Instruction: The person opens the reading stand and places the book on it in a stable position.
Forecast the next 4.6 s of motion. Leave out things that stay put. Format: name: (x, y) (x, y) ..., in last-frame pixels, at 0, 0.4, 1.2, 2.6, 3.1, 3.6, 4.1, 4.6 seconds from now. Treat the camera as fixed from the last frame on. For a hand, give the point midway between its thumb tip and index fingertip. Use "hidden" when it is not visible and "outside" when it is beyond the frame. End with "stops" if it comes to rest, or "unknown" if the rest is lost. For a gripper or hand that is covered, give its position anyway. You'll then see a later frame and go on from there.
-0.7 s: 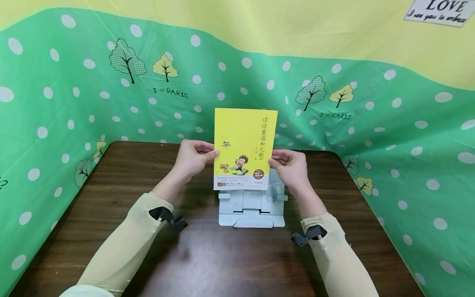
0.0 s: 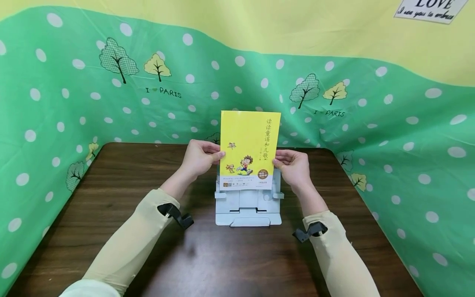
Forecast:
yellow children's book: (249, 151) (249, 154) (249, 160) (250, 174) (250, 176) stops
left hand: (231, 152) (232, 155) (233, 160) (234, 173) (233, 174) stops
right hand: (281, 156) (281, 159) (281, 165) (282, 178) (281, 179) stops

